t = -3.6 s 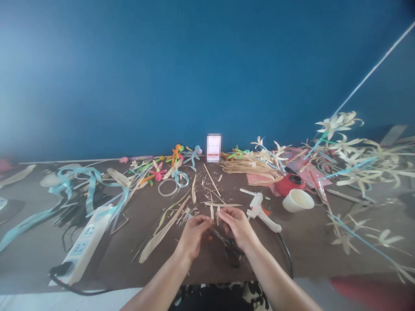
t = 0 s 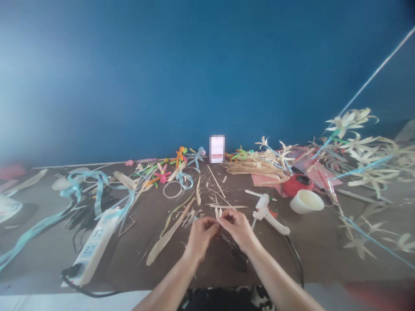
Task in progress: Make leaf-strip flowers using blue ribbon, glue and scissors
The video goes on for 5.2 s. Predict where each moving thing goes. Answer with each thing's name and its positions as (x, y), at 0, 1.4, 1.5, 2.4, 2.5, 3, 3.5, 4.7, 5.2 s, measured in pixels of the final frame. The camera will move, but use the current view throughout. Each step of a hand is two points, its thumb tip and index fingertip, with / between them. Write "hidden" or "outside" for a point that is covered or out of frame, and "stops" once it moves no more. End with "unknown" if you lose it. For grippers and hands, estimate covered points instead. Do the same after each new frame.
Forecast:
small V-shaped pale leaf piece: (219, 214) (224, 221) stops
left hand: (219, 224)/(221, 227) (222, 232)/(222, 228) (223, 232)/(222, 232) (225, 229)/(223, 235) (225, 229)/(223, 235) (225, 230)/(222, 235) (225, 231)/(223, 237) (223, 232)/(221, 238) (224, 232)/(225, 237)
right hand: (220, 219)/(221, 222) (223, 224)/(227, 229) (224, 224)/(228, 229) (225, 224)/(228, 229) (225, 225)/(228, 229) (225, 226)/(228, 230) (225, 225)/(228, 230) (224, 227)/(227, 233) (224, 226)/(228, 230)

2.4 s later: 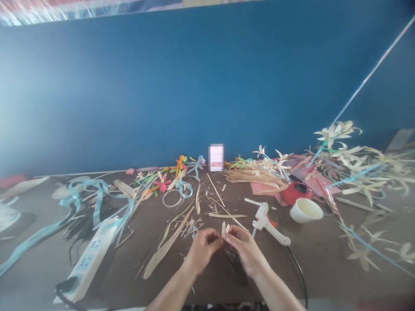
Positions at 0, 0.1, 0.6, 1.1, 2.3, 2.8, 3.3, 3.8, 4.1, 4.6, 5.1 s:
small V-shaped pale leaf piece: (225, 229) (224, 230) (224, 231) (225, 231) (224, 232) (224, 232) (223, 230) (222, 232) (220, 231) (222, 234) (195, 211)
left hand: (225, 239)/(222, 245) (225, 239)/(222, 245) (224, 240)/(222, 245) (224, 241)/(223, 247) (223, 242)/(221, 249) (224, 242)/(225, 247) (222, 238)/(222, 241) (222, 240)/(222, 242) (221, 238)/(220, 242) (224, 242)/(223, 248) (199, 220)/(200, 223)
right hand: (225, 233)/(227, 239) (225, 234)/(227, 239) (224, 236)/(227, 240) (224, 234)/(228, 240) (223, 237)/(227, 244) (224, 235)/(228, 240) (225, 233)/(227, 239) (227, 231)/(229, 237) (233, 226)/(231, 230) (224, 238)/(230, 244) (229, 229)/(225, 232)

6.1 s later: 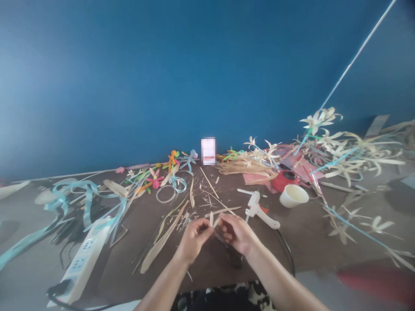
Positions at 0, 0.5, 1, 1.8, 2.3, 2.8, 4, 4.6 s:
small V-shaped pale leaf piece: (213, 221) (196, 211) (203, 204) (210, 197) (210, 201) (207, 204) (208, 210) (210, 212)
thin wooden stick: (209, 183) (209, 183) (208, 181) (204, 188) (196, 195) (198, 197) (191, 207) (190, 219)
left hand: (213, 228)/(213, 231) (197, 219)/(197, 221) (205, 210)/(206, 212) (212, 201)/(213, 203) (212, 206)/(212, 209) (210, 210)/(210, 215) (210, 218)/(209, 218) (214, 221)/(212, 223)
right hand: (224, 214)/(223, 223) (227, 200)/(225, 200) (224, 190)/(220, 182) (226, 203)/(220, 205) (215, 203)/(215, 214) (215, 210)/(222, 219) (220, 213)/(214, 216) (211, 216)/(219, 227)

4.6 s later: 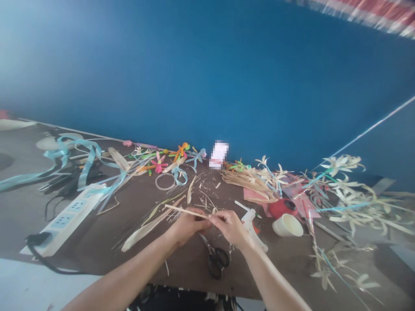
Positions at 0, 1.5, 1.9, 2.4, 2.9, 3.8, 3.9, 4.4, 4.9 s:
small V-shaped pale leaf piece: (212, 213) (215, 217) (213, 188) (212, 179) stops
thin wooden stick: (193, 213) (226, 197) (240, 203) (243, 218) (248, 212) (280, 237) (283, 247) stops
short tan leaf strip: (217, 216) (217, 216) (217, 216) (217, 216) (217, 216) (223, 212) (221, 209) (206, 192) (200, 199)
long narrow pale leaf strip: (221, 212) (221, 212) (221, 212) (221, 212) (221, 212) (221, 212) (221, 212) (218, 205) (219, 203)
left hand: (212, 223)/(209, 225) (214, 223)/(212, 225) (213, 192)/(212, 195) (212, 180)/(211, 181) (211, 182)/(210, 187) (214, 212)/(214, 213) (213, 211)/(212, 210) (210, 207)/(210, 203) (219, 209)/(217, 210)
right hand: (212, 217)/(215, 230) (223, 214)/(227, 222) (236, 221)/(234, 226) (239, 238)/(238, 244) (246, 232)/(240, 234) (276, 251)/(276, 244) (257, 239)/(254, 236) (227, 221)/(225, 224) (220, 220)/(218, 225)

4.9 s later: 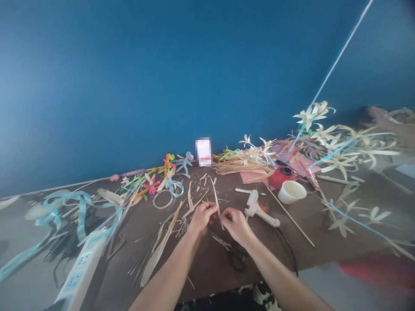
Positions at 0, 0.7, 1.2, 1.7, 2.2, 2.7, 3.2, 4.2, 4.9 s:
long narrow pale leaf strip: (217, 201) (218, 198) (209, 203) (210, 206) (206, 203) (203, 206) (201, 206) (220, 203) (217, 207)
left hand: (219, 206)/(218, 208) (218, 205)/(218, 205) (214, 210)/(214, 213) (212, 212)/(212, 213) (211, 216)/(210, 219) (202, 210)/(205, 210) (211, 217)/(213, 219) (215, 226)/(219, 225) (215, 233)/(215, 238)
right hand: (224, 217)/(223, 223) (224, 215)/(224, 219) (219, 218)/(222, 224) (218, 226)/(220, 227) (221, 225)/(219, 225) (219, 219)/(221, 224) stops

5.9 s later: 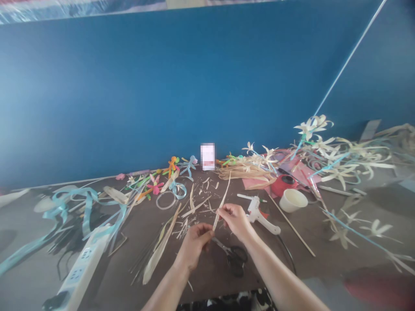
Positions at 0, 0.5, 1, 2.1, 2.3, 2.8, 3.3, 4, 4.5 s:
long narrow pale leaf strip: (222, 203) (219, 200) (224, 203) (225, 201) (221, 201) (201, 198) (205, 196) stops
black-handled scissors: (230, 251) (230, 251) (230, 251) (230, 251) (230, 251) (230, 252) (231, 235) (228, 238) (228, 239)
left hand: (214, 231)/(215, 231) (212, 223)/(212, 229) (212, 226)/(212, 231) (210, 222)/(212, 222) (214, 221)/(214, 222) (205, 215)/(205, 216) (209, 215)/(208, 216) (215, 217)/(214, 219) (213, 215)/(213, 218)
right hand: (220, 209)/(220, 218) (216, 217)/(216, 223) (215, 223)/(217, 228) (218, 210)/(222, 217) (220, 208)/(220, 218) (244, 265)/(239, 256) (232, 242)/(234, 244) (226, 246)/(232, 248) (226, 245)/(233, 247)

